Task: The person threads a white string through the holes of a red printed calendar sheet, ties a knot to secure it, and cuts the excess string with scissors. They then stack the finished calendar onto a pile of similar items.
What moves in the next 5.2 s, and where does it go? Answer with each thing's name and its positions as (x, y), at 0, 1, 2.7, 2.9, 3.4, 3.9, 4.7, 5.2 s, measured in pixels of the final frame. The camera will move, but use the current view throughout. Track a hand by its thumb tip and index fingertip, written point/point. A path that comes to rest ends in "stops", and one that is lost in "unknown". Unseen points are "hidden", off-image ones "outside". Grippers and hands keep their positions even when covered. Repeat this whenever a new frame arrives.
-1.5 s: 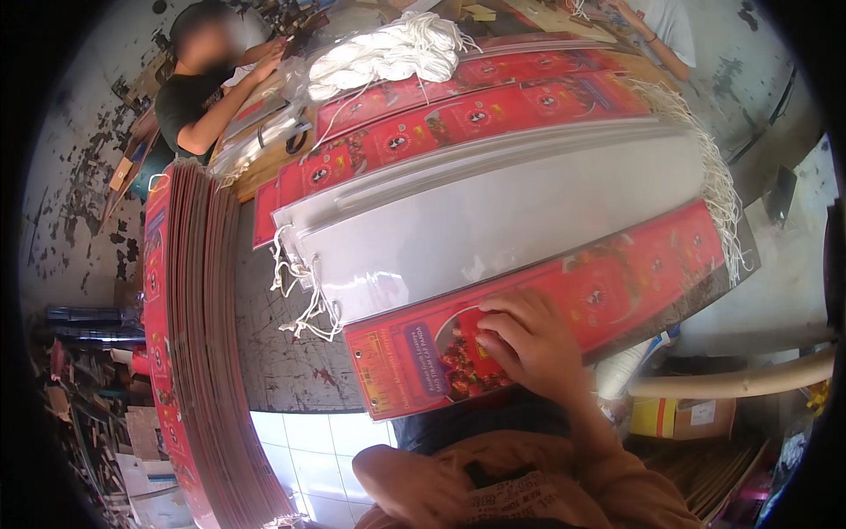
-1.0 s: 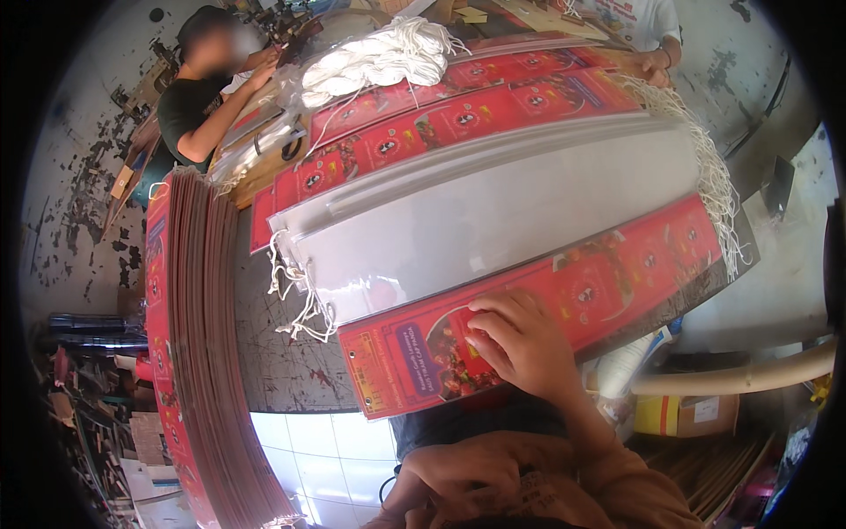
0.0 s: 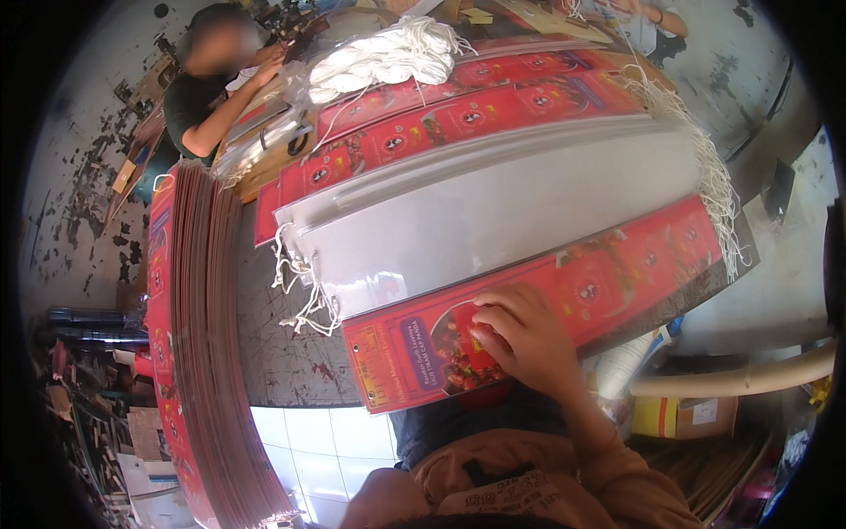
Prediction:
left hand: (347, 504)/(364, 511) (265, 434)/(263, 426) (452, 449)/(434, 397) (466, 422)/(412, 370) outside outside outside (433, 413)/(444, 400)
right hand: (482, 333)/(486, 318) (479, 330)/(483, 319) (495, 420)/(496, 403) (527, 400)/(523, 395) (647, 515)/outside (604, 485)/(596, 492) (579, 476)/(587, 437) (548, 392)/(548, 344)

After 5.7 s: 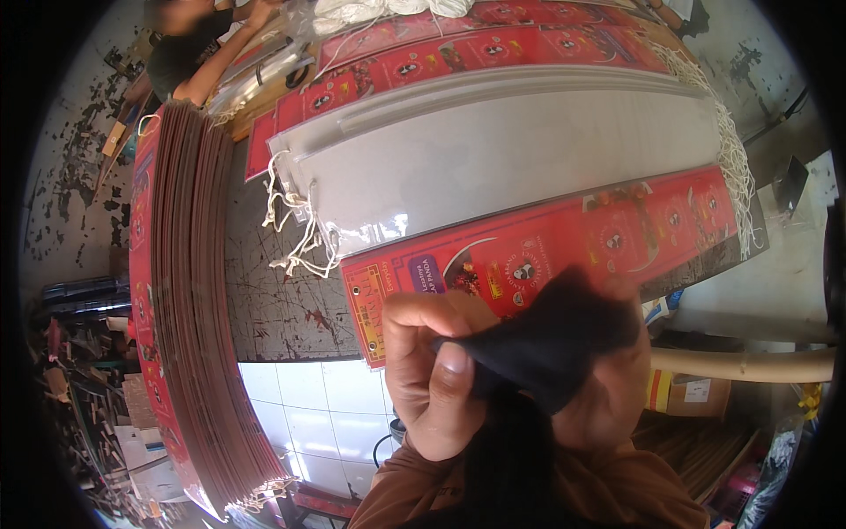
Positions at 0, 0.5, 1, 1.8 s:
left hand: (447, 355)/(441, 332) outside/(393, 500) outside/(384, 496) outside/(330, 515)
right hand: (588, 344)/(594, 275) (530, 508)/(481, 484) outside outside

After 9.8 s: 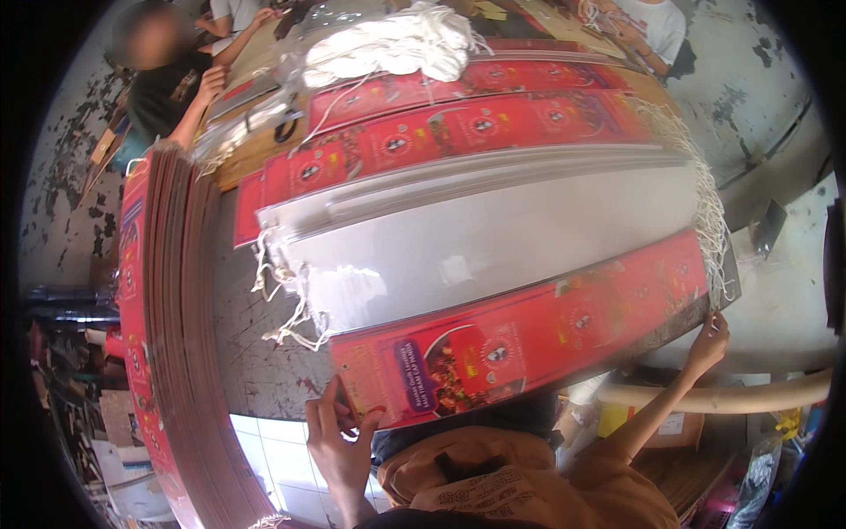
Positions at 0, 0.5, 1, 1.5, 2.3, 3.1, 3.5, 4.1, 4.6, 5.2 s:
red printed calendar sheet: (542, 337) (541, 336) (543, 336) (547, 348) (564, 340) stops
white string: (714, 291) (725, 293) (726, 291) (714, 288) (516, 403) (516, 384) (522, 389) (515, 391) (524, 386) (524, 385)
left hand: (383, 416)/(338, 382) (385, 420)/(349, 411) (386, 416)/(353, 416) (361, 439)/(358, 436) (370, 434)/(377, 426) (378, 440)/(381, 420) (373, 436)/(380, 420) (376, 434)/(381, 420) (384, 440)/(389, 419) (380, 444)/(375, 429)
right hand: (711, 315)/(720, 315) (714, 303)/(716, 314) (722, 307)/(721, 313) (716, 326)/(702, 323) (417, 457)/(391, 430) (399, 447)/(387, 427) (416, 455)/(392, 421) (404, 450)/(383, 423) (401, 451)/(394, 433) (408, 459)/(379, 428)

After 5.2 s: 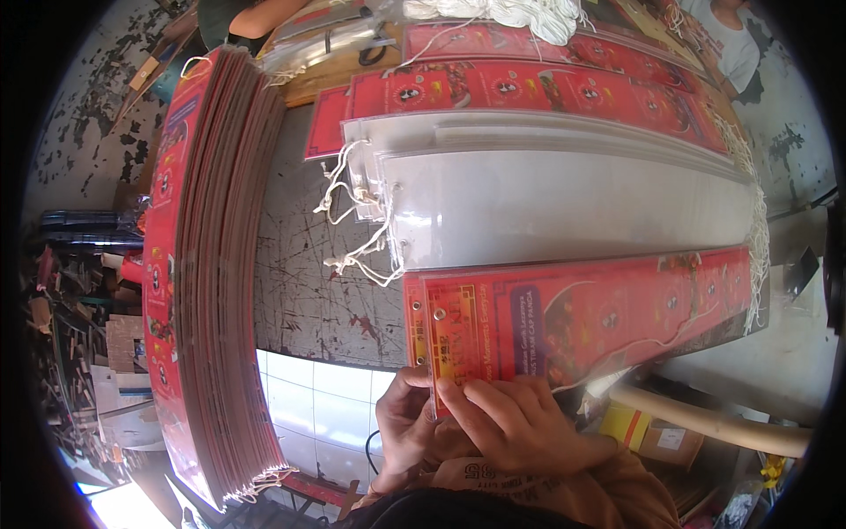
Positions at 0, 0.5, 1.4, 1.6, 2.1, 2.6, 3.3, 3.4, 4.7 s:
red printed calendar sheet: (625, 319) (625, 330) (615, 329) (620, 322) (619, 320) (618, 318) (630, 338) (630, 337) (626, 328)
white string: (617, 350) (623, 361) (612, 357) (609, 355) (611, 351) (611, 354) (624, 369) (625, 368) (618, 354)
left hand: (439, 401)/(435, 382) (432, 411)/(419, 399) (424, 414)/(423, 395) (421, 389)/(434, 369) (413, 383)/(428, 371) (413, 391)/(426, 376) (432, 409)/(430, 406) (433, 409)/(432, 405) (430, 405)/(439, 381)
right hand: (470, 420)/(452, 381) (460, 441)/(439, 406) (464, 443)/(440, 403) (465, 424)/(454, 383) (458, 413)/(444, 374) (446, 405)/(432, 368) (454, 441)/(441, 415) (454, 440)/(442, 415) (470, 422)/(452, 380)

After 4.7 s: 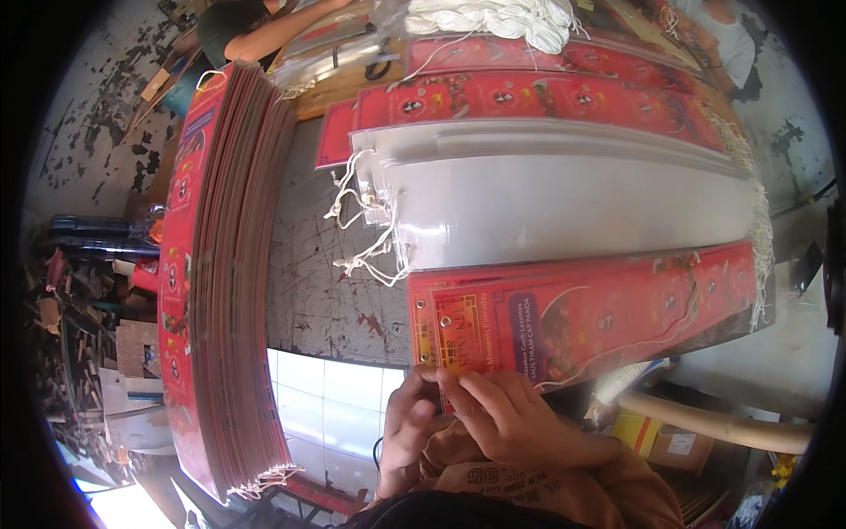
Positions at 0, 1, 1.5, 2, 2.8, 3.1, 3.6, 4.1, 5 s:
red printed calendar sheet: (623, 321) (615, 320) (614, 320) (639, 314) (662, 286) (658, 277) (650, 271) (646, 276) (636, 290)
white string: (616, 348) (604, 352) (609, 363) (643, 361) (640, 278) (618, 269) (613, 262) (612, 275) (622, 287)
left hand: (433, 400)/(442, 377) (436, 389)/(443, 375) (421, 394)/(439, 376) (435, 363)/(435, 350) (466, 297)/(462, 308) (458, 295)/(448, 307) (456, 301)/(444, 320) (451, 307)/(438, 326) (446, 324)/(436, 337)
right hand: (472, 417)/(453, 374) (474, 419)/(455, 390) (466, 422)/(451, 390) (469, 394)/(454, 366) (482, 298)/(473, 282) (467, 285)/(432, 246) (464, 293)/(437, 273) (462, 309)/(453, 293) (466, 336)/(475, 318)

